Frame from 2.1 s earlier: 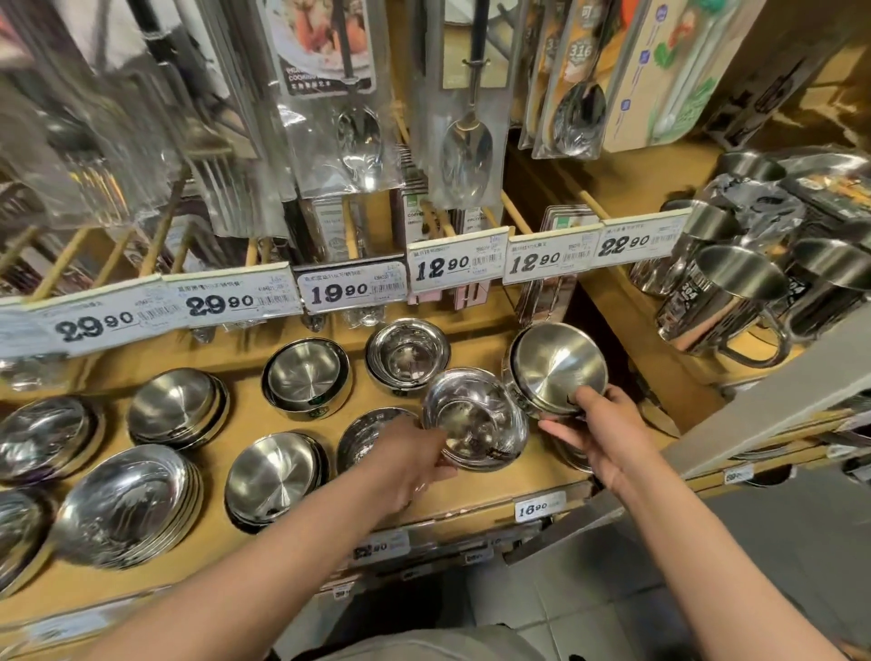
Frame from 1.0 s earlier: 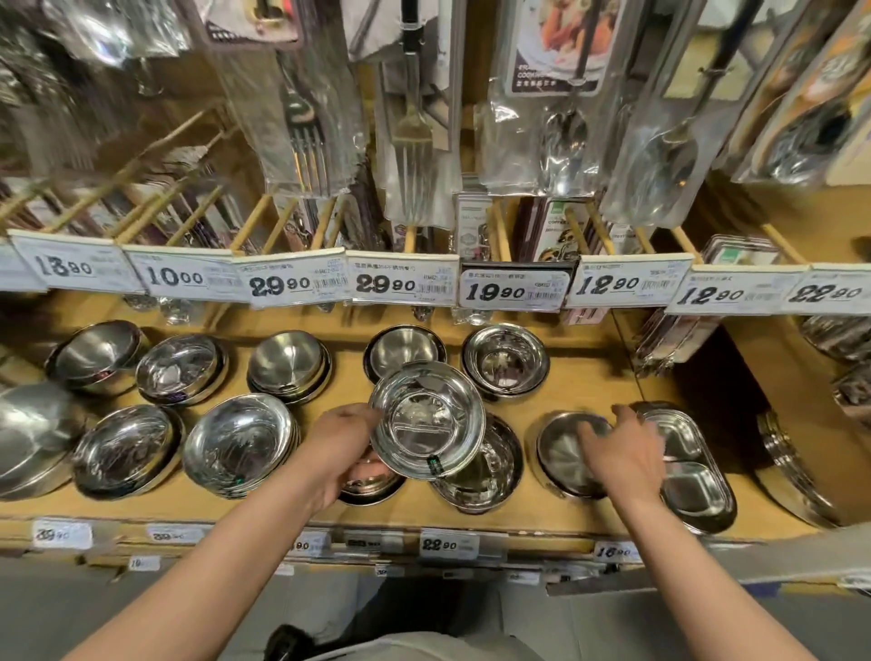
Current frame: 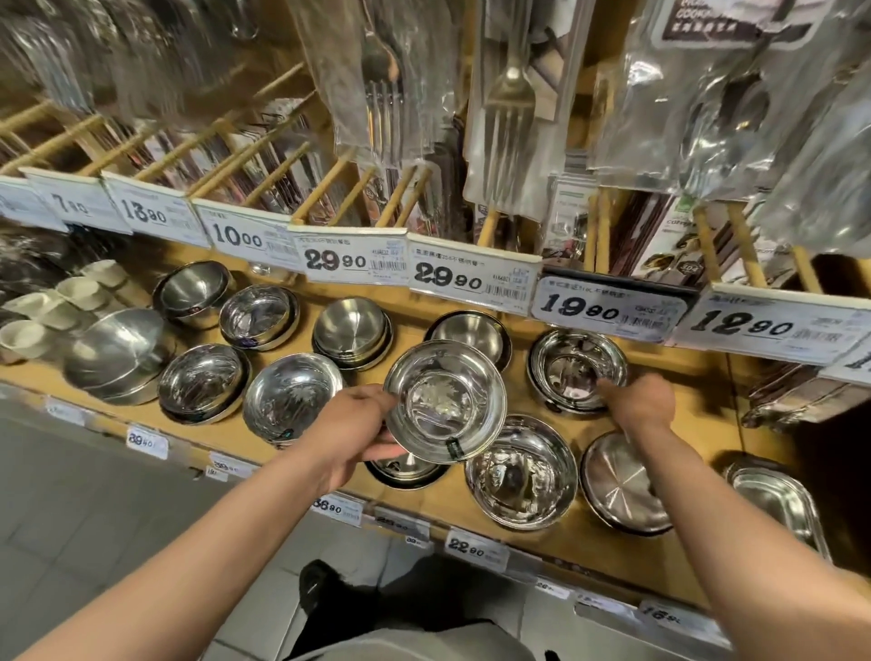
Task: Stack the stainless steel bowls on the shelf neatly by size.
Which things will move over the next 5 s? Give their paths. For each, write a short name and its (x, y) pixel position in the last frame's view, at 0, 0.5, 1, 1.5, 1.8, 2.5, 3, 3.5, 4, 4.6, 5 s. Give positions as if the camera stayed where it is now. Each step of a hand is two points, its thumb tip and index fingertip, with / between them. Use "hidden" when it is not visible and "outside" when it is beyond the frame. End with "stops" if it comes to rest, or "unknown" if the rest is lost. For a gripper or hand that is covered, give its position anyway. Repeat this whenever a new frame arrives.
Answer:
shiny wide-rimmed steel bowl: (445, 401) (446, 405) (430, 405) (347, 390) (282, 380) (281, 385) (274, 388) hidden hidden hidden hidden
shiny wide-rimmed steel bowl: (577, 368) (580, 371) (597, 380) (532, 386) (411, 385) (317, 396) (299, 387) (286, 386) (277, 388) stops
left hand: (398, 401)/(410, 409) (400, 408)/(410, 415) (385, 419)/(396, 418) (297, 404)/(300, 398) (235, 369)/(227, 380) (252, 369)/(260, 368) (254, 374)/(255, 376) (231, 355)/(227, 380) (248, 383)/(242, 384) stops
right hand: (595, 381)/(619, 405) (602, 389)/(630, 409) (615, 380)/(640, 407) (565, 417)/(564, 422) (451, 421)/(450, 423) (351, 436)/(341, 432) (329, 422)/(325, 420) (315, 406)/(317, 407) (319, 407)/(323, 404) (315, 408)/(310, 425) (314, 406)/(319, 421)

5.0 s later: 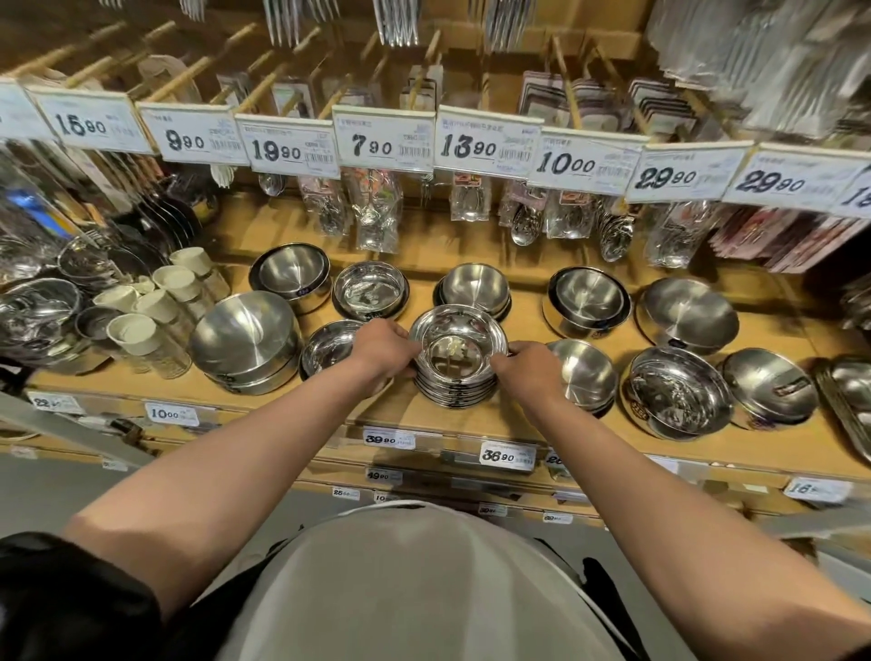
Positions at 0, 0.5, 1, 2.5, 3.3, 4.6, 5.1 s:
small polished steel bowl: (331, 350) (331, 350) (331, 350) (331, 350) (347, 355) (359, 310) (420, 310)
left hand: (417, 349)/(413, 350) (417, 349)/(417, 352) (412, 349)/(410, 353) (319, 318)/(321, 315) (317, 370)/(312, 377) (312, 314)/(309, 323) (260, 322)/(265, 327)
right hand: (497, 356)/(497, 372) (496, 355)/(493, 362) (494, 357)/(488, 360) (460, 325)/(455, 318) (406, 356)/(396, 350) (396, 305)/(404, 297) (442, 320)/(436, 305)

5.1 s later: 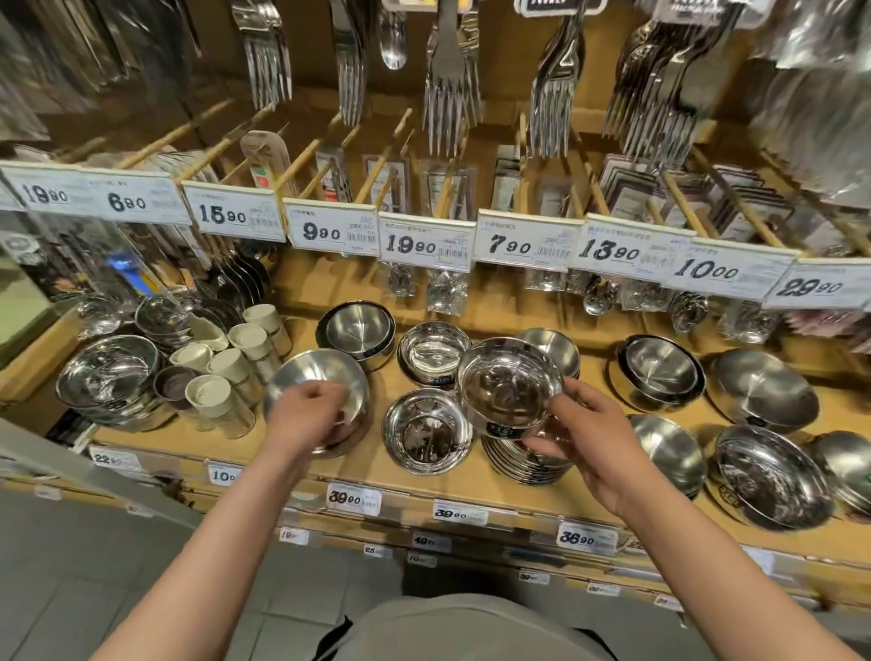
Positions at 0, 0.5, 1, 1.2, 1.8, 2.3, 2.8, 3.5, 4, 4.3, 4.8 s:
brushed steel bowl with sticker: (844, 470) (844, 470) (844, 470) (844, 470) (844, 470) (844, 470) (844, 470) (844, 470) (856, 472) outside outside
small polished steel bowl: (509, 386) (477, 406) (474, 404) (480, 406) (546, 410) (707, 452) outside (811, 453) (801, 451) (825, 455) (790, 404)
left hand: (343, 391)/(348, 396) (295, 423)/(276, 425) (289, 422)/(273, 426) (295, 419)/(275, 426) (365, 379)/(357, 379) (577, 393)/(581, 389) (738, 457)/(749, 455) (771, 455)/(757, 457) (757, 453)/(748, 450) (776, 452)/(770, 450) (751, 412)/(739, 409)
right hand: (539, 402)/(530, 385) (509, 415)/(503, 390) (505, 412)/(502, 388) (510, 412)/(505, 391) (579, 427)/(577, 405) (755, 479)/(748, 457) outside outside outside outside outside

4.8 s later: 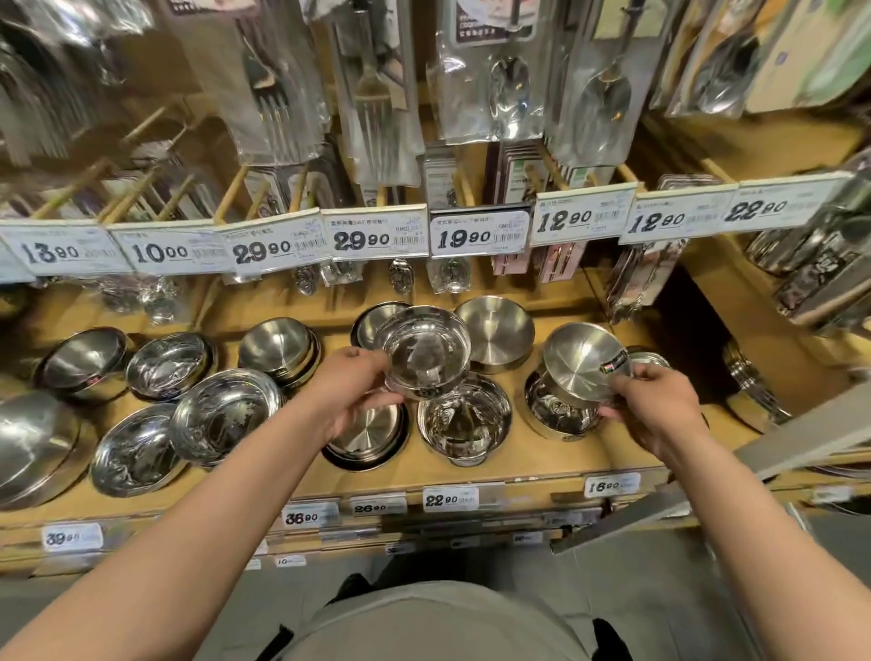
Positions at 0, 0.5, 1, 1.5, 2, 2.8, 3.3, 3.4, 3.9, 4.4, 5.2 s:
brushed steel bowl with sticker: (585, 361) (650, 359) (650, 370) (639, 379) (530, 378) (302, 443) (363, 399) (364, 403) (359, 406) (360, 403) (310, 369)
small polished steel bowl: (423, 350) (547, 376) (567, 388) stops
brushed steel bowl stack: (363, 427) (363, 427) (363, 427) (363, 427) (363, 427) (363, 427) (363, 427) (363, 427) (363, 427) (363, 427) (319, 399)
left hand: (393, 365)/(395, 364) (517, 385)/(517, 380) (536, 397)/(540, 390) (536, 399)/(532, 395) (465, 372)/(463, 380) (248, 440)/(252, 431) (335, 413)/(330, 417) (337, 413)/(331, 424) (326, 404)/(326, 410) (338, 408)/(327, 401) (303, 396)/(288, 378)
right hand: (606, 382)/(607, 379) (668, 384)/(664, 381) (666, 395)/(668, 392) (655, 405)/(660, 397) (544, 401)/(548, 381) (331, 436)/(322, 415) (377, 409)/(397, 403) (381, 411)/(397, 407) (378, 418)/(393, 425) (374, 412)/(390, 425) (343, 352)/(347, 363)

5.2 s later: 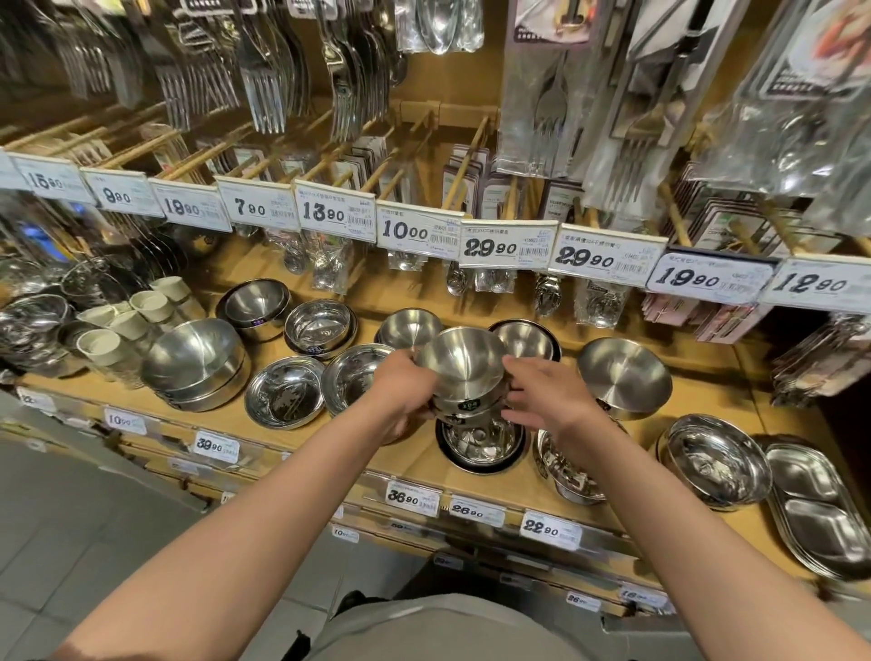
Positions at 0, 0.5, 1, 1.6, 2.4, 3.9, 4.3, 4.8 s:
brushed steel bowl with sticker: (461, 363) (420, 360) (400, 364) (466, 404) (486, 417) (480, 427) stops
brushed steel bowl stack: (464, 393) (426, 392) (403, 393) (467, 430) (488, 438) stops
small polished steel bowl: (480, 436) (480, 436) (479, 424) (607, 413) (586, 415) (438, 355) (437, 360) (421, 378)
shiny wide-rimmed steel bowl: (480, 446) (480, 446) (479, 435) (597, 422) (568, 423) (364, 361) (370, 370) (371, 376)
left hand: (449, 386)/(440, 366) (410, 380)/(397, 365) (369, 391)/(372, 364) (466, 414)/(444, 404) (473, 398)/(453, 398) (335, 356)/(341, 365) (335, 366)/(331, 381) (331, 387)/(327, 368)
right hand: (502, 356)/(504, 367) (491, 452)/(512, 460) (484, 450)/(492, 452) (626, 446)/(621, 453) (600, 444)/(593, 448) (478, 383)/(484, 372) (480, 394)/(478, 383) (469, 416)/(462, 408)

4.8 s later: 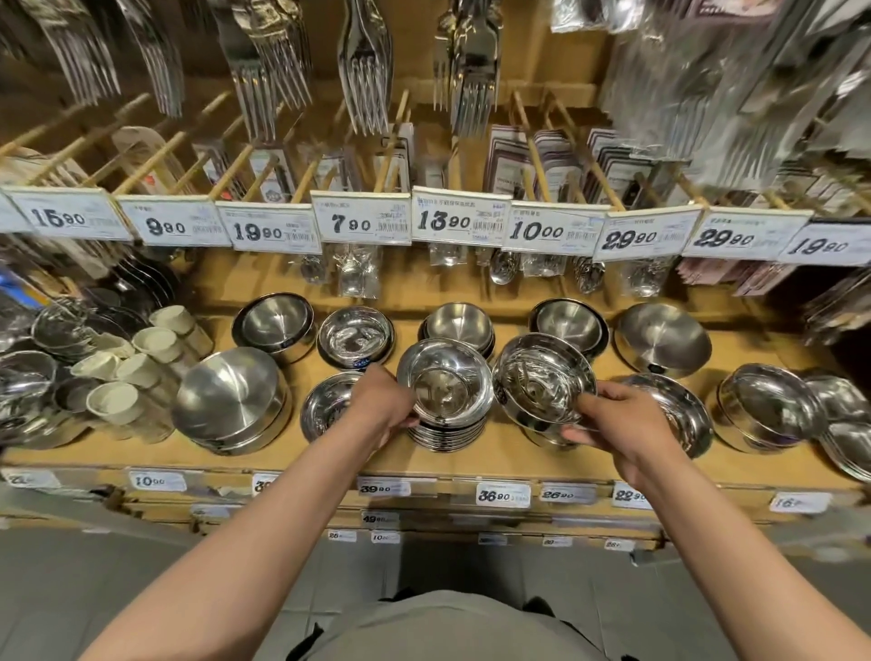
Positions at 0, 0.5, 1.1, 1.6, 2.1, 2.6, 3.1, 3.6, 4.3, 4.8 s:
small polished steel bowl: (544, 380) (545, 385) (606, 360) (544, 363) (423, 377) (620, 393) (808, 384) (802, 387) (784, 386) (786, 387)
left hand: (413, 401)/(400, 382) (409, 374)/(382, 370) (570, 361)/(566, 367) (515, 383)/(505, 374) (382, 385)/(377, 378) (580, 390)/(569, 377) (768, 373)/(763, 381) (774, 386)/(767, 394) (742, 363)/(748, 378) (736, 375)/(746, 388)
right hand: (572, 406)/(566, 400) (578, 403)/(570, 392) (643, 351)/(641, 348) (580, 367)/(576, 341) (451, 389)/(458, 346) (649, 423)/(659, 400) (853, 402)/(853, 388) (841, 392)/(833, 380) (811, 395)/(828, 404) (812, 404)/(828, 407)

